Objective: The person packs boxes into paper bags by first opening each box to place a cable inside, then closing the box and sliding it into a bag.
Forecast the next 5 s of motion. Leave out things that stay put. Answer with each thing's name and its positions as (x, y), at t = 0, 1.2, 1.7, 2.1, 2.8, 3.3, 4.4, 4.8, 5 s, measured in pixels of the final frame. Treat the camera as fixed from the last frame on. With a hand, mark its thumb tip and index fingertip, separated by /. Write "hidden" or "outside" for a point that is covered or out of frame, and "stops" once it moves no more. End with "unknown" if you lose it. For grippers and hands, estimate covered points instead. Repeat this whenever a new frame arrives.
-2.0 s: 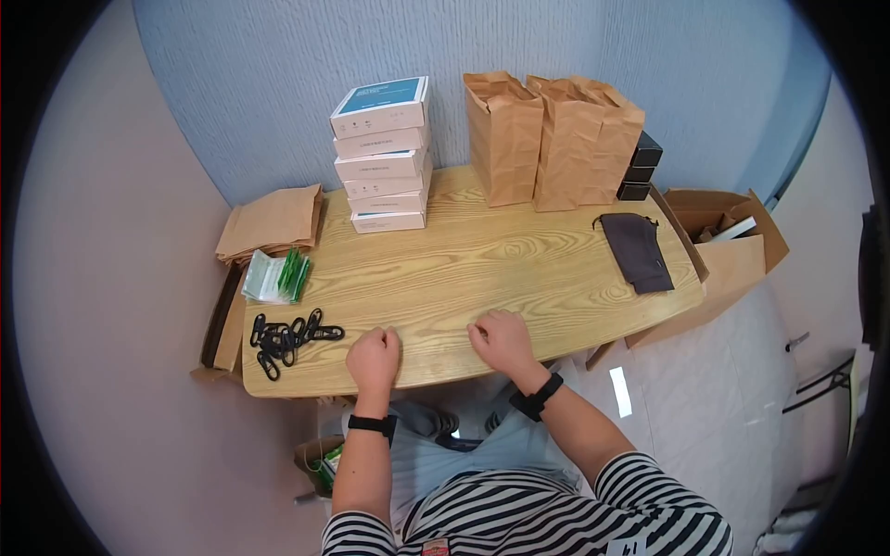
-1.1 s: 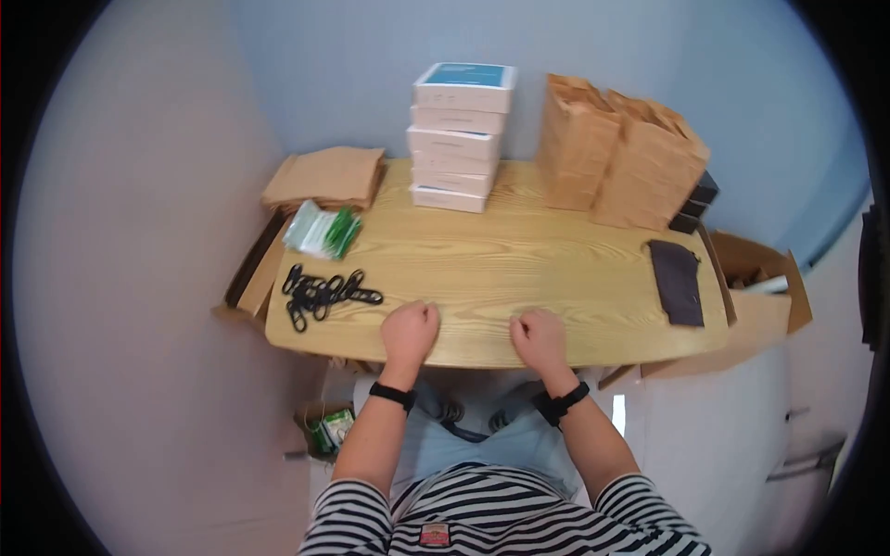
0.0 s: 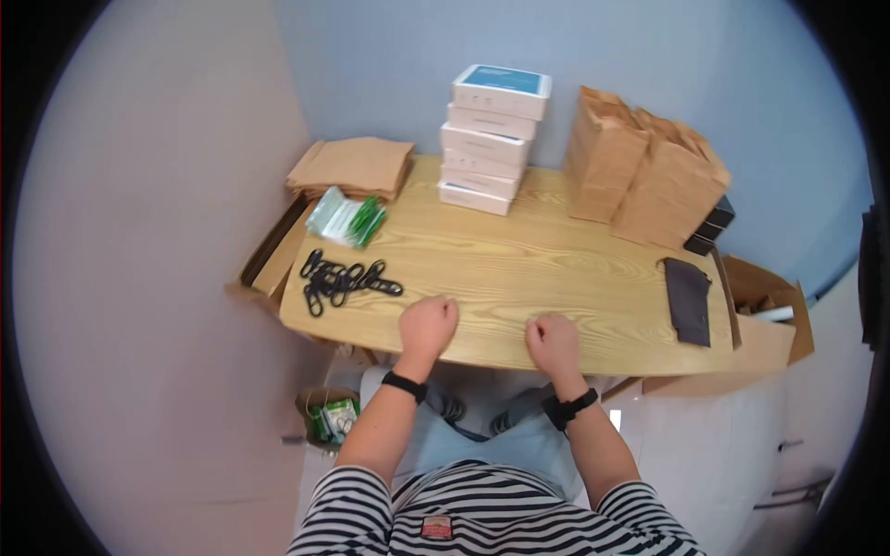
white box with teal lid: (502, 90) (502, 90) (502, 90) (502, 90) (501, 89) (505, 83) (507, 95) (525, 203) (510, 284)
left hand: (453, 302)/(445, 312) (452, 302)/(442, 313) (450, 300)/(441, 312) (451, 301)/(441, 314) (455, 298)/(444, 313) (455, 298)/(443, 312) (452, 301)/(443, 312) (449, 292)/(441, 303) (439, 279)/(440, 266)
right hand: (530, 322)/(537, 333) (530, 322)/(538, 333) (528, 322)/(537, 333) (545, 307)/(550, 320) (534, 85)/(533, 111) (541, 82)/(536, 96) (541, 95)/(532, 112) (577, 246)/(562, 240) (566, 323)/(555, 307)

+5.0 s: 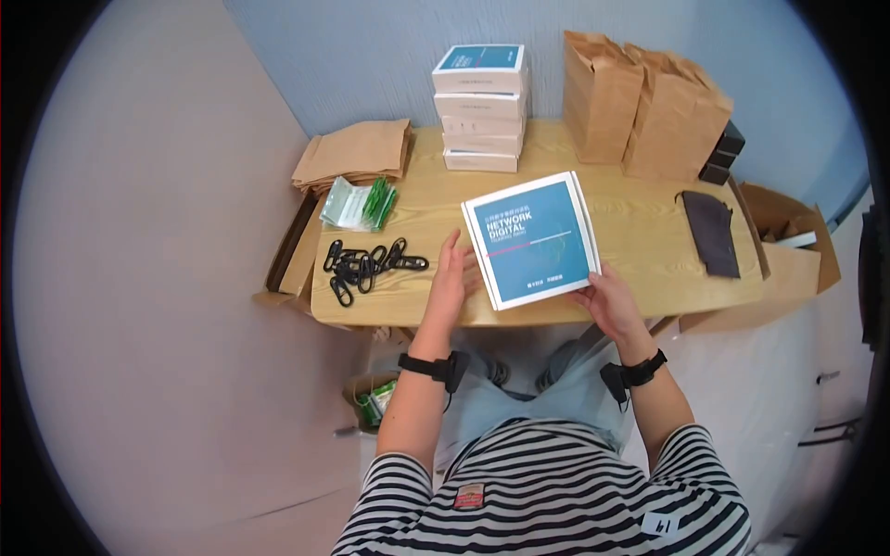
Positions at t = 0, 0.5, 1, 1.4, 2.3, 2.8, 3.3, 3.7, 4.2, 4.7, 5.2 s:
white box with teal lid: (531, 239) (547, 274) (541, 268) (533, 267) (547, 255) (539, 253) (530, 253) (531, 254) (545, 257) (537, 250) (534, 250)
left hand: (459, 246)/(458, 233) (504, 284)/(481, 241) (498, 278)/(473, 246) (484, 269)/(464, 259) (522, 292)/(486, 239) (505, 262)/(484, 235) (465, 212)/(466, 209) (478, 221)/(468, 215) (499, 263)/(479, 236) (475, 233)/(458, 228) (404, 261)/(393, 248)
right hand: (593, 270)/(579, 256) (614, 292)/(597, 276) (611, 284)/(602, 281) (616, 271)/(610, 259) (616, 218)/(606, 203) (599, 259)/(608, 236) (576, 296)/(587, 271) (573, 295)/(586, 271) (578, 287)/(590, 260) (584, 280)/(592, 252) (584, 281)/(593, 253)

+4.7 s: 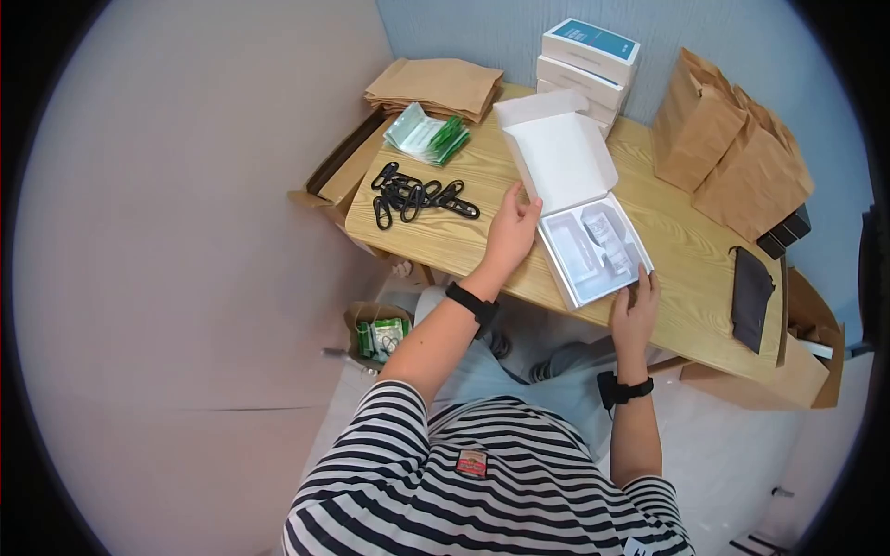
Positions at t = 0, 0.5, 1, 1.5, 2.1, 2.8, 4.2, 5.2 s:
coiled black cable: (449, 192) (451, 190) (456, 178) (608, 269) (601, 284) (601, 284) hidden hidden
left hand: (540, 201)/(523, 191) (457, 204)/(450, 188) (457, 190)/(452, 179) (605, 278)/(606, 266) (518, 185)/(510, 180) (548, 252)/(548, 216) (560, 242)/(548, 216) (558, 250)/(548, 225)
right hand: (625, 290)/(642, 265) (625, 290)/(644, 267) (626, 290)/(647, 269) (625, 292)/(645, 269) (626, 292)/(646, 269) (629, 293)/(659, 273) (651, 291)/(689, 257) (682, 268)/(675, 267)

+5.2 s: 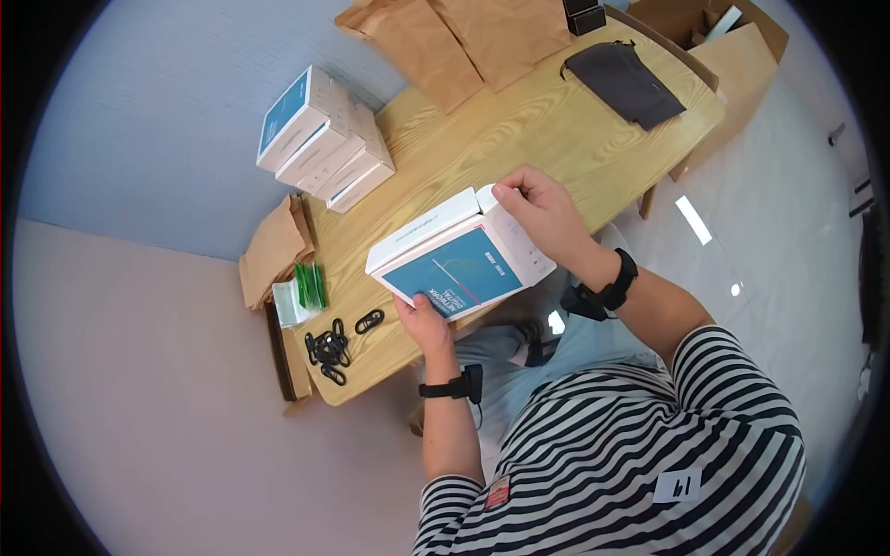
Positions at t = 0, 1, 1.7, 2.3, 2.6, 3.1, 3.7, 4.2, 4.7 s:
white box with teal lid: (455, 254) (461, 253) (452, 255) (425, 245) (423, 242) (422, 241) (422, 246) (433, 253) (447, 253)
left hand: (417, 293)/(404, 274) (406, 293)/(400, 278) (399, 291)/(406, 273) unknown
right hand: (495, 193)/(494, 195) (491, 190)/(491, 200) (483, 191)/(472, 193) (502, 253)/(497, 244) (507, 242)/(501, 235) (496, 238)/(492, 235) (494, 241)/(487, 219) (490, 255)/(485, 203) (479, 216)/(485, 182)

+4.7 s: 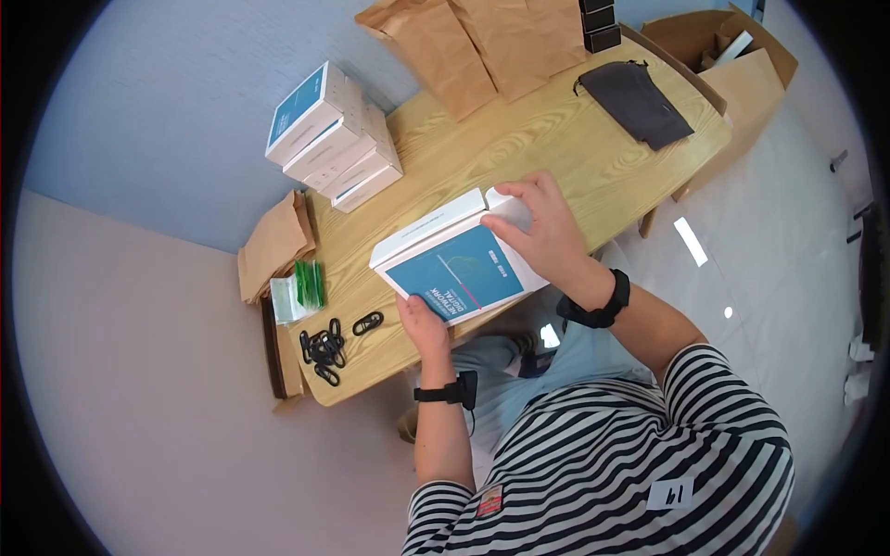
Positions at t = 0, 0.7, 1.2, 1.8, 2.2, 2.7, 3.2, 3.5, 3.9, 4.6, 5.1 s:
white box with teal lid: (456, 259) (459, 258) (457, 262) (432, 251) (459, 261) (476, 297) (477, 306) (476, 307) (474, 309) (467, 306) (456, 307)
left hand: (409, 293)/(410, 277) (406, 295)/(408, 276) (408, 294)/(410, 278) (386, 293)/(398, 274) (406, 309)/(350, 281) (484, 350)/(417, 320) (471, 379)/(411, 325) (448, 393)/(410, 322) (433, 399)/(408, 320) (420, 370)/(411, 325) (411, 349)/(409, 321)
right hand: (491, 223)/(499, 190) (496, 224)/(507, 200) (486, 237)/(489, 186) (510, 289)/(506, 246) (525, 280)/(508, 229) (533, 276)/(529, 228) (538, 295)/(524, 250) (540, 301)/(524, 256) (537, 303)/(522, 259) (528, 281)/(514, 251) (509, 258)/(488, 244)

